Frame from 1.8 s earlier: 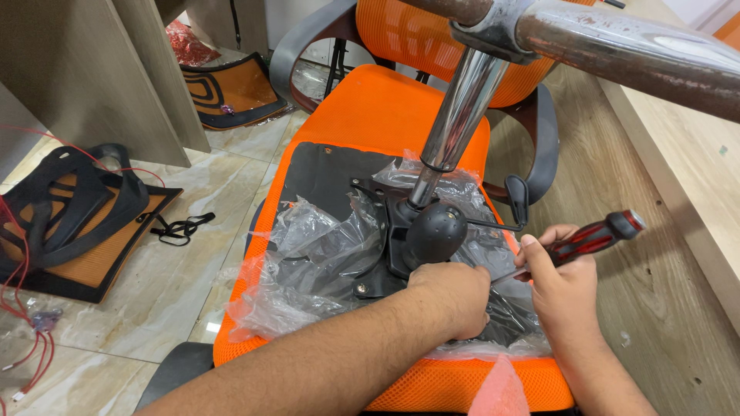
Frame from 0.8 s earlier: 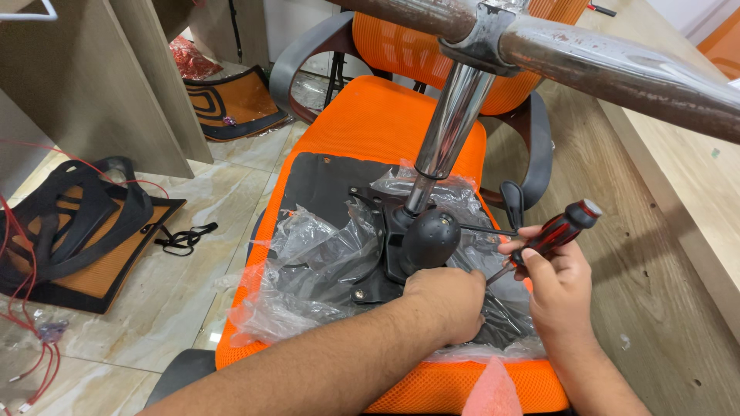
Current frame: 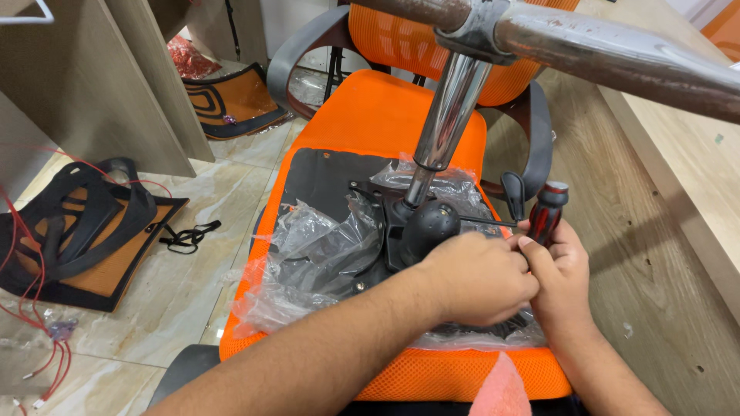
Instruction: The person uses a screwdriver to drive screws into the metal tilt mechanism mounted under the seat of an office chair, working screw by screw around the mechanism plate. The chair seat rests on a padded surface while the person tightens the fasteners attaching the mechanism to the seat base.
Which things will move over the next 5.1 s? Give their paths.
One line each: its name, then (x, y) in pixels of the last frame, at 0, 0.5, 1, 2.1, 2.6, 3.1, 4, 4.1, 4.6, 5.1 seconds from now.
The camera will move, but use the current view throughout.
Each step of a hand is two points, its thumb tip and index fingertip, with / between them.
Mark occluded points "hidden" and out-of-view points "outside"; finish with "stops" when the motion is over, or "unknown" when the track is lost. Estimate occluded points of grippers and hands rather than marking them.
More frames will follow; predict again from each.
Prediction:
red and black screwdriver: (542, 225) (540, 231) (552, 240) (502, 223) (508, 220) (500, 223) (521, 221) (522, 220) (523, 216) (517, 223)
left hand: (518, 304)/(506, 291) (493, 225)/(468, 223) (466, 210)/(456, 224) (451, 199)/(438, 209) (451, 195)/(441, 204) (451, 195)/(439, 202) (449, 193)/(437, 207) stops
right hand: (526, 241)/(526, 226) (526, 239)/(529, 224) (542, 230)/(535, 233) (482, 242)/(480, 217) (480, 233)/(483, 219) (473, 230)/(482, 227) (502, 217)/(491, 218) (493, 218)/(487, 221) (495, 226)/(499, 213) (481, 221)/(488, 224)

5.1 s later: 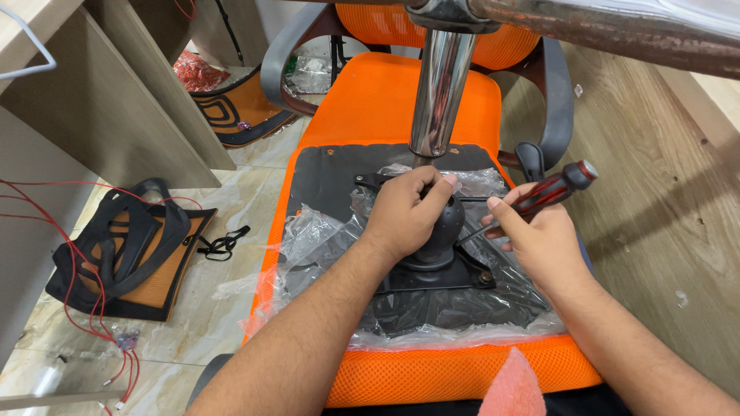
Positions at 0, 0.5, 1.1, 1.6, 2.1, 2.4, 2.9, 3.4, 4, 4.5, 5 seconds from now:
red and black screwdriver: (533, 200) (531, 200) (530, 199) (534, 200) (530, 198) (519, 192) (522, 193) (525, 195) (531, 201) (527, 198) (523, 192)

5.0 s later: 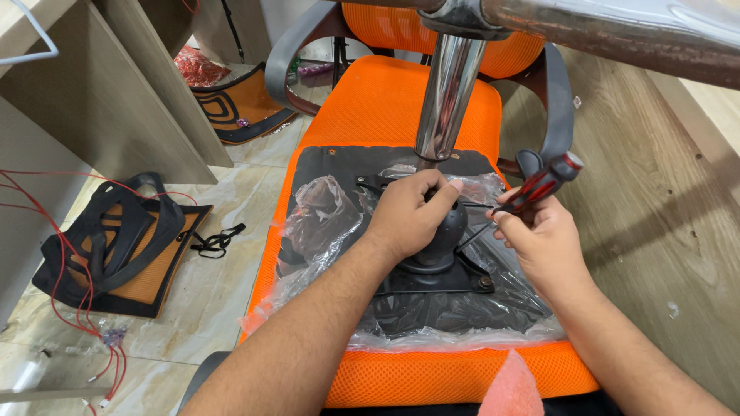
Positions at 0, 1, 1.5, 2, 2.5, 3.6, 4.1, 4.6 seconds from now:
red and black screwdriver: (525, 198) (518, 196) (520, 194) (518, 202) (514, 202) (548, 201) (526, 201) (529, 207)
left hand: (458, 186)/(446, 201) (456, 197)/(452, 200) (453, 201)/(461, 206) (453, 201)/(466, 207) (454, 198)/(466, 204) (453, 195)/(465, 206) (457, 196)/(465, 207) (459, 196)/(465, 207)
right hand: (499, 213)/(502, 202) (497, 218)/(494, 202) (502, 213)/(498, 202) (500, 220)/(494, 204) (499, 225)/(494, 204) (521, 199)/(519, 204) (506, 216)/(501, 198) (507, 214)/(502, 205)

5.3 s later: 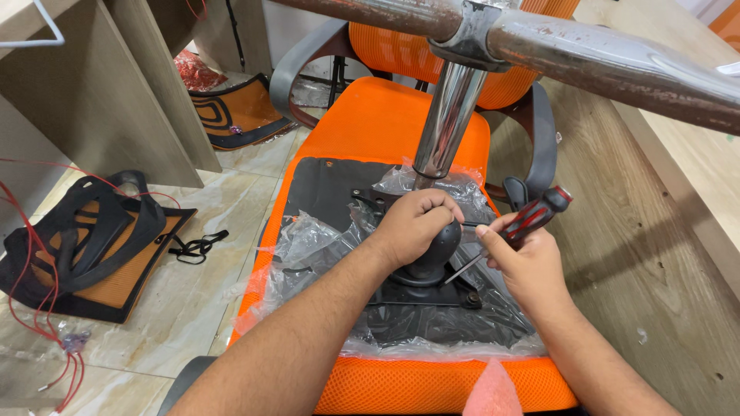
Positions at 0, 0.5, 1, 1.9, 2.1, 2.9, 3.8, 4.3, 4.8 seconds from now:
red and black screwdriver: (515, 231) (508, 223) (575, 183) (528, 138) (525, 141) (539, 153) (547, 157) (555, 167) (557, 169)
left hand: (450, 213)/(458, 223) (451, 213)/(459, 222) (468, 230)/(460, 217) (464, 216)/(451, 215) (462, 213)/(449, 216) (464, 216)/(450, 218) stops
right hand: (482, 231)/(488, 230) (495, 238)/(491, 220) (554, 188)/(558, 169) (504, 148)/(517, 131) (512, 152)/(514, 129) (511, 156)/(521, 135) (519, 150)/(521, 147) (527, 148)/(527, 146) (528, 152)/(530, 153)

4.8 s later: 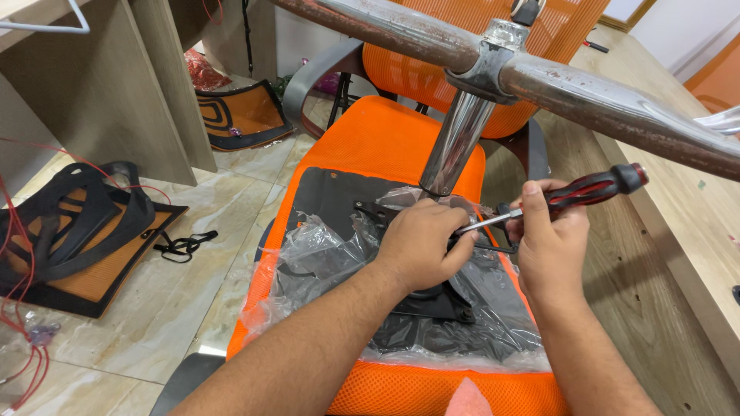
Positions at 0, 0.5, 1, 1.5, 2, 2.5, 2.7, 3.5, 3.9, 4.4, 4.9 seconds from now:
red and black screwdriver: (557, 200) (557, 197) (558, 200) (558, 202) (555, 197) (559, 200) (544, 192) (535, 177) (538, 189) (548, 200) (558, 216)
left hand: (472, 238)/(459, 234) (470, 239)/(462, 232) (469, 238)/(463, 230) (469, 239)/(462, 230) (473, 238)/(455, 241) (471, 239)/(458, 240) (471, 238)/(458, 239) (460, 240)/(459, 235) (466, 242)/(462, 234) (467, 245)/(461, 237) (470, 253)/(459, 241)
right hand: (532, 181)/(532, 183) (532, 183)/(531, 181) (526, 181)/(527, 187) (519, 185)/(525, 184) (515, 186)/(528, 182) (522, 180)/(523, 185) (533, 188)/(529, 178) (513, 187)/(520, 180) (531, 190)/(524, 179) (535, 192)/(524, 195) (540, 199)/(528, 208)

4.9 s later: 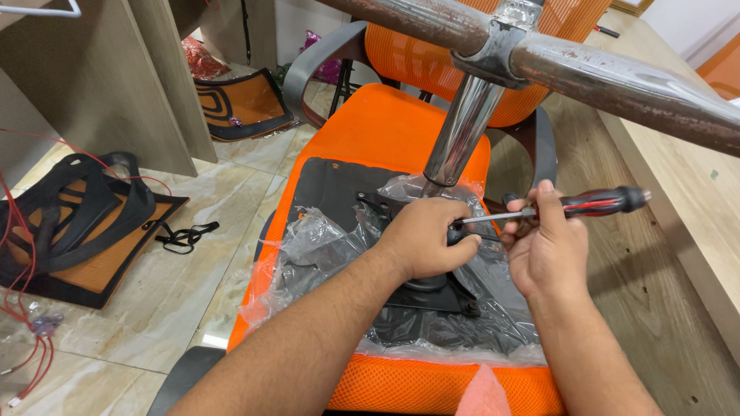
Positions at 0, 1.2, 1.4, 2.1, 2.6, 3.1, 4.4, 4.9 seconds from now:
red and black screwdriver: (564, 207) (499, 235) (475, 271) (468, 266) (475, 260) (551, 232) (547, 242) (550, 242)
left hand: (474, 243)/(463, 232) (474, 234)/(462, 234) (474, 233)/(464, 232) (475, 234)/(464, 234) (475, 235)/(463, 234) (515, 313)/(522, 302) (472, 318)/(463, 317) (468, 317)/(459, 317)
right hand: (546, 190)/(533, 199) (485, 244)/(499, 236) (468, 277)/(480, 261) (462, 269)/(472, 257) (460, 267)/(469, 250) (535, 231)/(539, 235) (529, 254)/(535, 233) (532, 255)/(540, 234)

